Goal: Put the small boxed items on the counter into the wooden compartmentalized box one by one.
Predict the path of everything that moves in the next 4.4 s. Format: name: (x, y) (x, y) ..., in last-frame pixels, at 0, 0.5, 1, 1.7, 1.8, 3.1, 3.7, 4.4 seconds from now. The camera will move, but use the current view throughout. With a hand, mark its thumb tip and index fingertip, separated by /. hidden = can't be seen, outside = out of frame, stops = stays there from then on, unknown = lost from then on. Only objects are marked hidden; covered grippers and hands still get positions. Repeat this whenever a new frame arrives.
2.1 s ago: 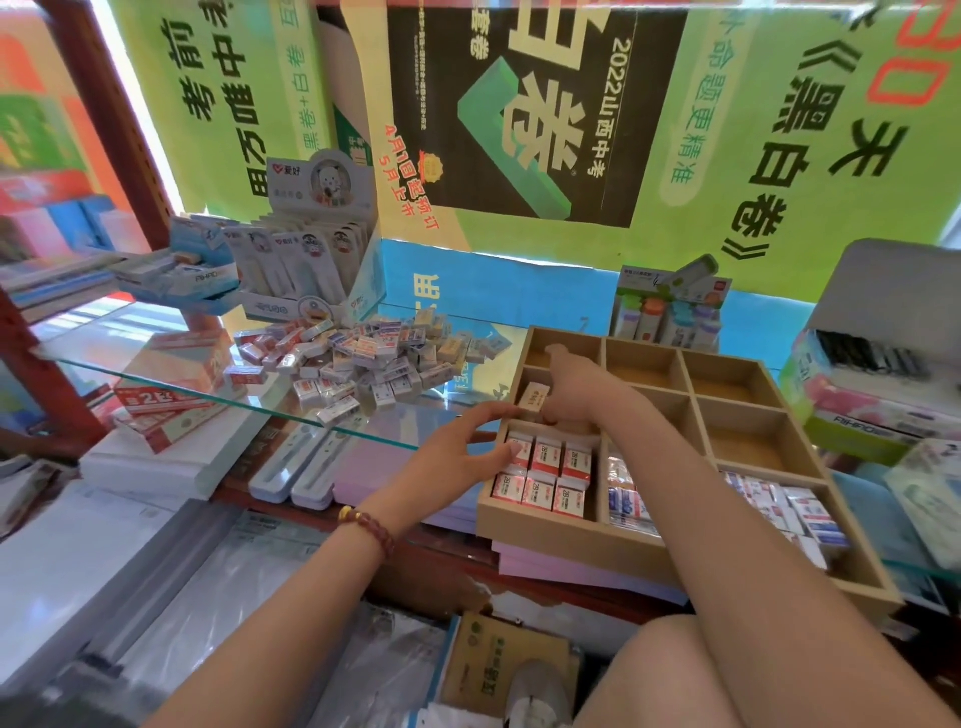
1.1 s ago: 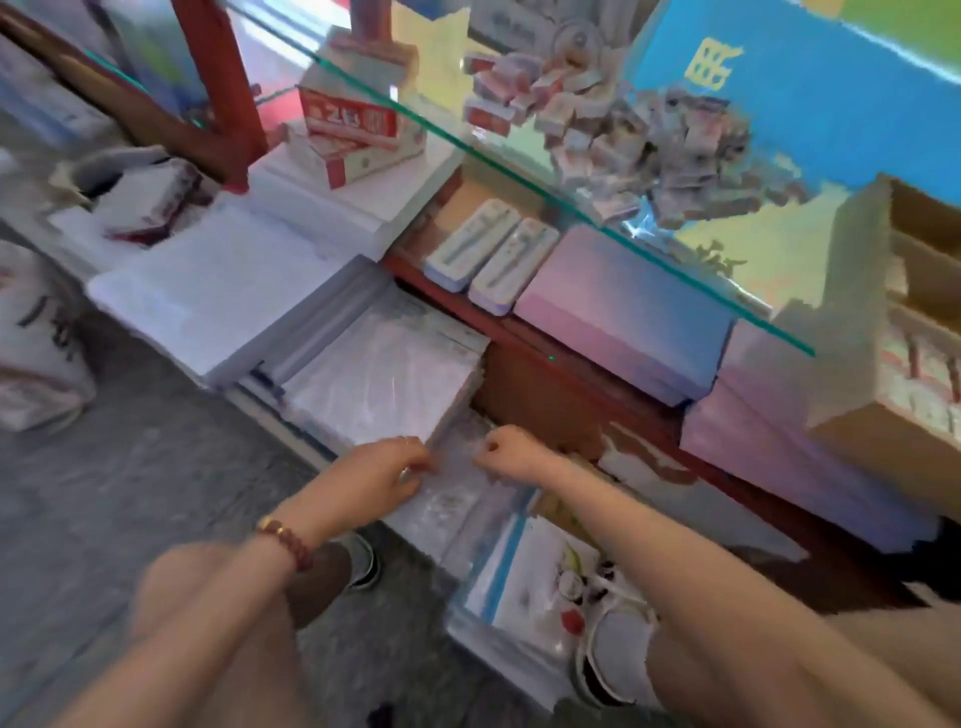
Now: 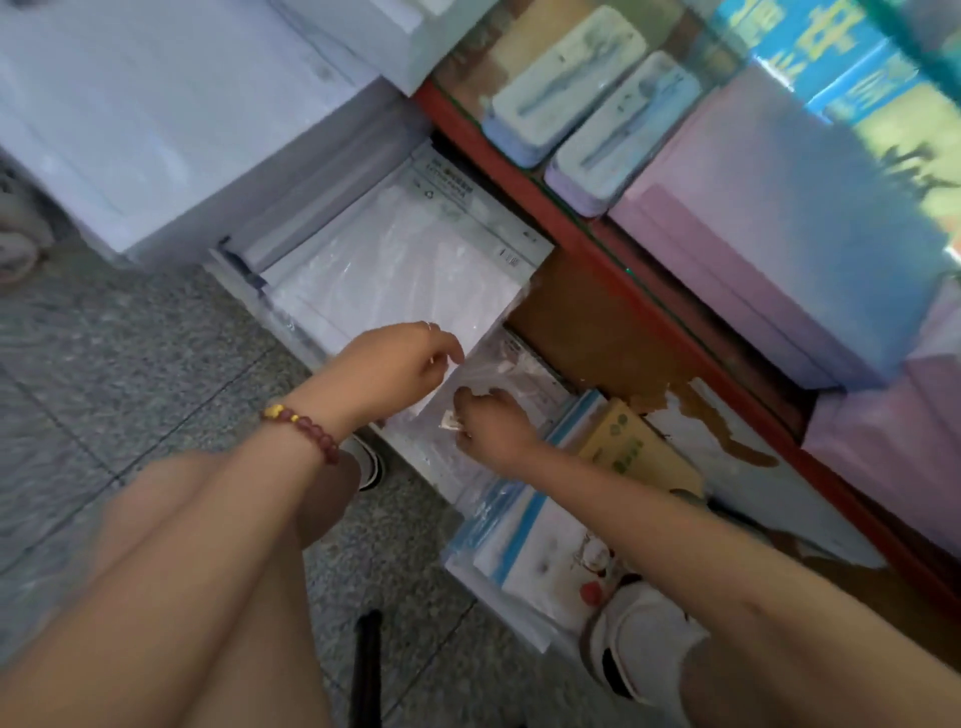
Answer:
tan boxed eraser: (452, 420) (591, 465) hidden outside outside outside outside outside
left hand: (440, 356)/(464, 354) (604, 471)/(586, 476) unknown
right hand: (460, 426)/(462, 404) (590, 488)/(587, 455) unknown

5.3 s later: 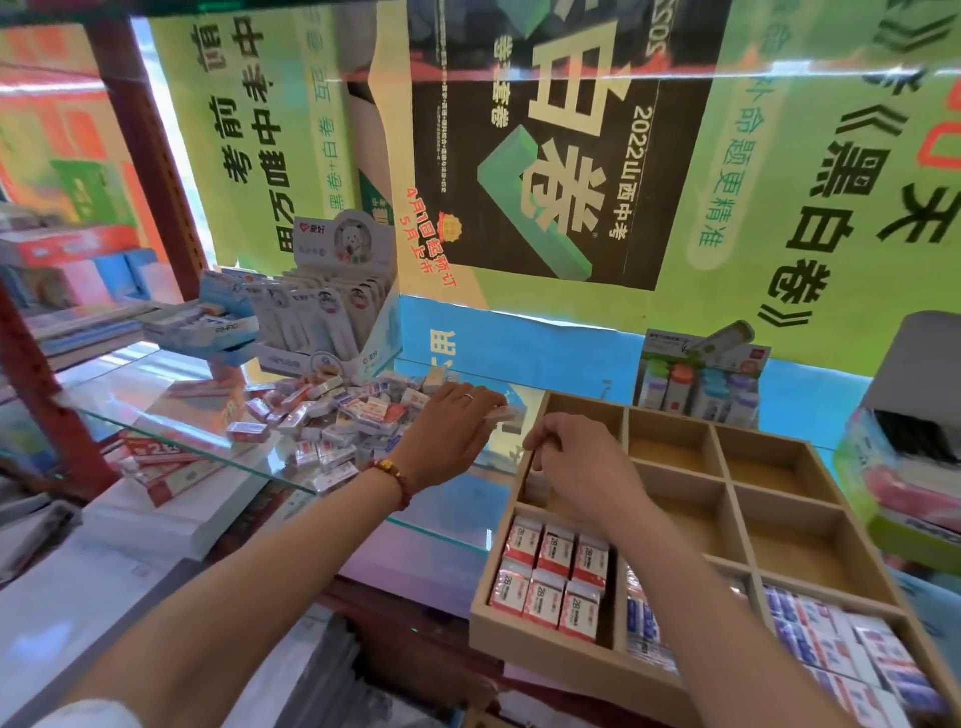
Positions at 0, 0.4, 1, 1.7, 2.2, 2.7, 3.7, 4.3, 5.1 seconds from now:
tan boxed eraser: (503, 413) (527, 437) (549, 465) (574, 499) (570, 485) (570, 485) (570, 485) hidden hidden
tan boxed eraser: hidden hidden hidden hidden hidden hidden (597, 466) (568, 478) (568, 478)
left hand: (492, 414)/(500, 405) (524, 428)/(522, 421) (480, 456)/(488, 425) (496, 453)/(494, 436) (480, 422)/(501, 416) (514, 417)/(520, 386) (463, 383)/(490, 369) (492, 414)/(491, 405) (509, 433)/(523, 408)
right hand: (550, 440)/(522, 444) (522, 433)/(536, 419) (580, 487)/(617, 474) (585, 489)/(588, 477) (606, 443)/(605, 434) (610, 434)/(616, 434) (599, 460)/(601, 473) (603, 463)/(604, 463) (624, 425)/(612, 434)

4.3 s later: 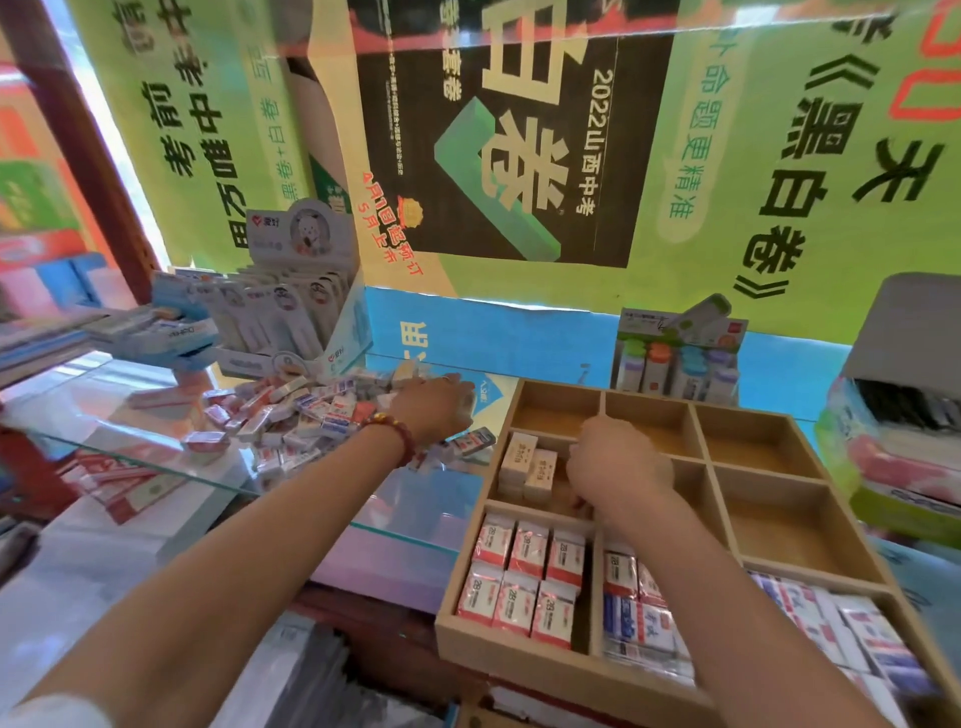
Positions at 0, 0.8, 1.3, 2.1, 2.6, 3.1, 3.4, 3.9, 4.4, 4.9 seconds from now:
tan boxed eraser: hidden (486, 414) (491, 365) (557, 462) (544, 465) stops
tan boxed eraser: hidden hidden hidden (485, 454) (516, 448) (543, 455) (575, 442) (580, 492) (573, 486) (572, 490)
left hand: (464, 407)/(464, 397) (483, 426)/(497, 399) (489, 371)/(489, 352) (481, 464)/(521, 428) (498, 461)/(500, 354) (547, 462)/(530, 362) (517, 448)/(547, 446) (529, 494)/(543, 506) (521, 482)/(553, 492) (491, 472)/(518, 494)
right hand: (578, 452)/(580, 452) (597, 411)/(586, 421) (550, 386)/(554, 387) (555, 445)/(572, 452) (511, 407)/(519, 412) (543, 440)/(536, 430) (578, 407)/(581, 411) (571, 453)/(581, 453) (584, 472)/(592, 462) (585, 469)/(589, 433)

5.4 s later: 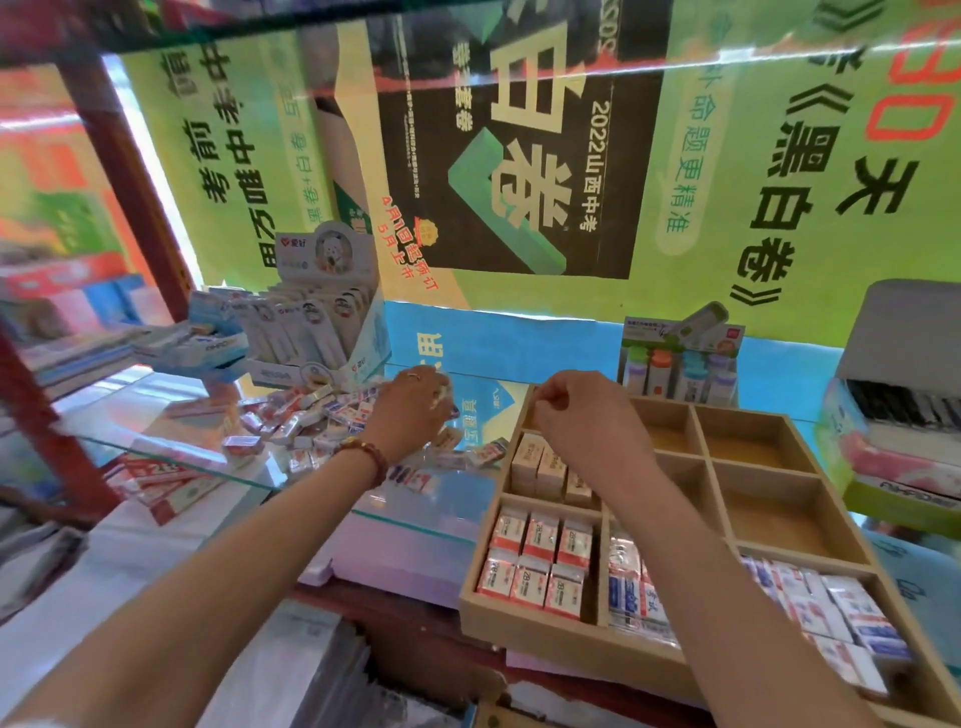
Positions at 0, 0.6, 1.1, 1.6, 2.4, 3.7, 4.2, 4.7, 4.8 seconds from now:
tan boxed eraser: hidden hidden hidden hidden (489, 349) hidden (564, 460) (586, 445) (588, 452)
left hand: (446, 399)/(445, 387) (459, 388)/(459, 383) (508, 434)/(503, 443) (458, 385)/(447, 373) (491, 370)/(500, 337) (552, 473)/(577, 436) (562, 475)/(567, 419) (546, 475)/(553, 391) (530, 472)/(543, 402)
right hand: (547, 395)/(530, 400) (529, 399)/(524, 406) (511, 409)/(509, 416) (529, 402)/(526, 413) (544, 396)/(541, 398) (609, 399)/(590, 401) (559, 434)/(566, 426) (563, 459)/(581, 414) (572, 471)/(579, 421)

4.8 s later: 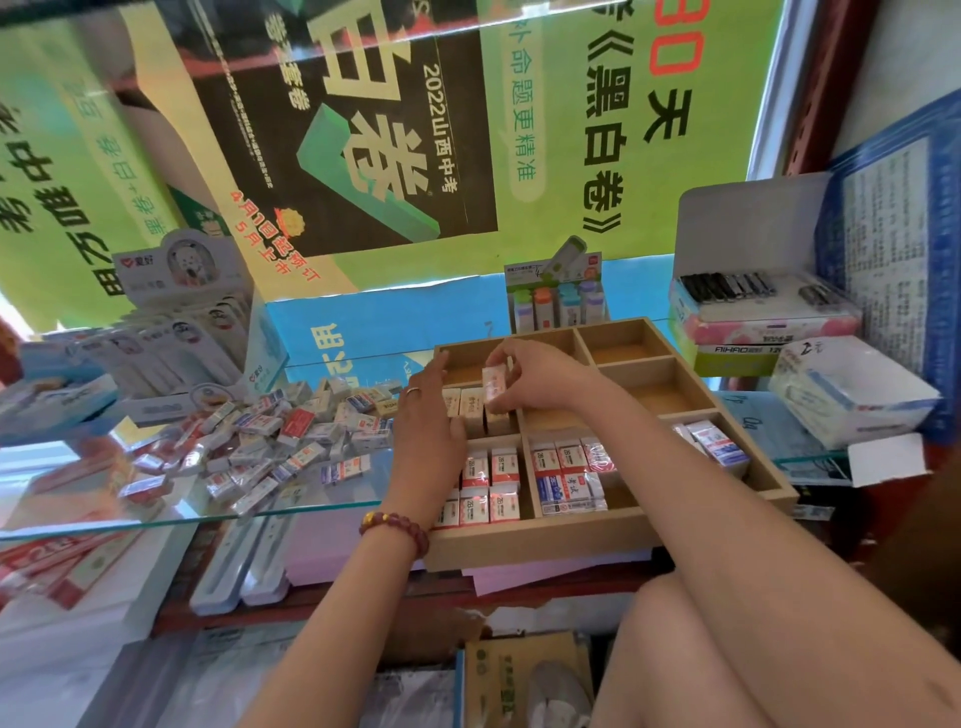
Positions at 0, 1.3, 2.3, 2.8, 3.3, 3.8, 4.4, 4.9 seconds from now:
tan boxed eraser: (494, 383) (494, 401) (485, 403) stops
tan boxed eraser: hidden hidden hidden (325, 357) (323, 375) (352, 357) (414, 379) (477, 409)
white wrapped eraser: hidden hidden hidden hidden hidden (342, 383) (403, 408) (386, 450)
left hand: (453, 420)/(448, 355) (451, 415)/(474, 419) (329, 501)/(340, 484) (319, 498)/(341, 489) (319, 501)/(345, 486) (317, 505)/(337, 475) (434, 433)/(391, 374) (394, 463)/(379, 429)
right hand: (488, 408)/(484, 364) (498, 416)/(473, 364) (393, 402)/(399, 392) (321, 358)/(349, 371) (317, 374)/(346, 376) (350, 372)/(337, 386) (406, 408)/(395, 415) (473, 409)/(466, 385)

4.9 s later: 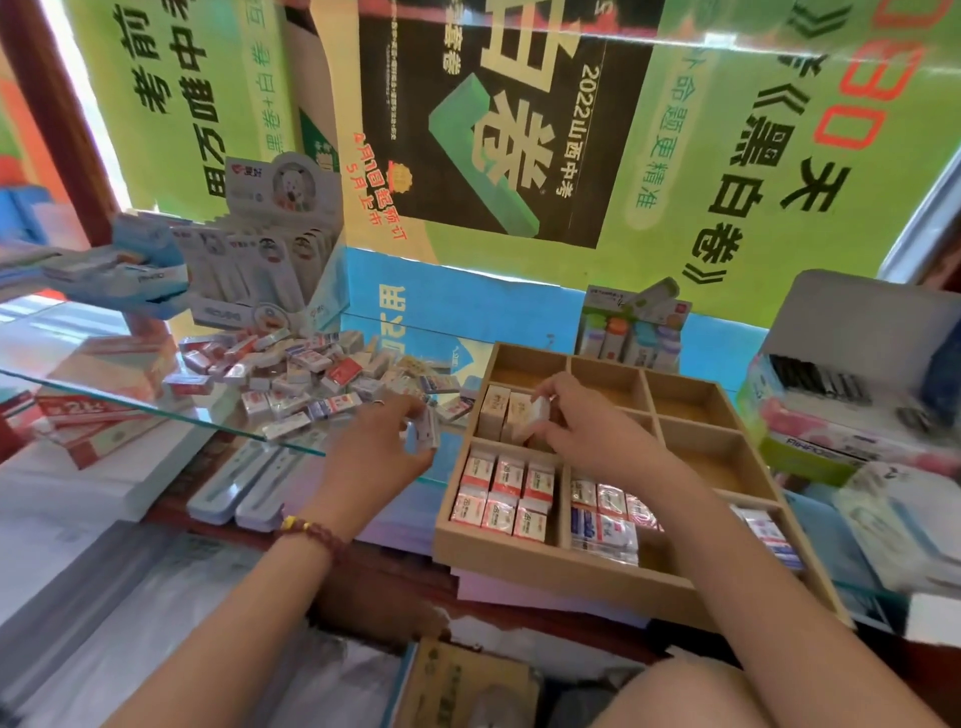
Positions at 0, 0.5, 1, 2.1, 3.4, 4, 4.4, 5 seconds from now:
tan boxed eraser: (532, 419) (514, 427) hidden (501, 437) hidden hidden hidden hidden
left hand: (429, 443)/(424, 405) (430, 424)/(440, 411) (452, 446)/(449, 421) (412, 353)/(421, 355) (499, 433)/(495, 418) (465, 423)/(467, 426) (425, 424)/(437, 426) (380, 418)/(379, 404)
right hand: (528, 418)/(526, 391) (506, 430)/(495, 405) (536, 439)/(516, 440) (516, 412)/(510, 374) (513, 427)/(513, 402) (555, 411)/(542, 402) (537, 430)/(520, 439) (460, 356)/(448, 362)

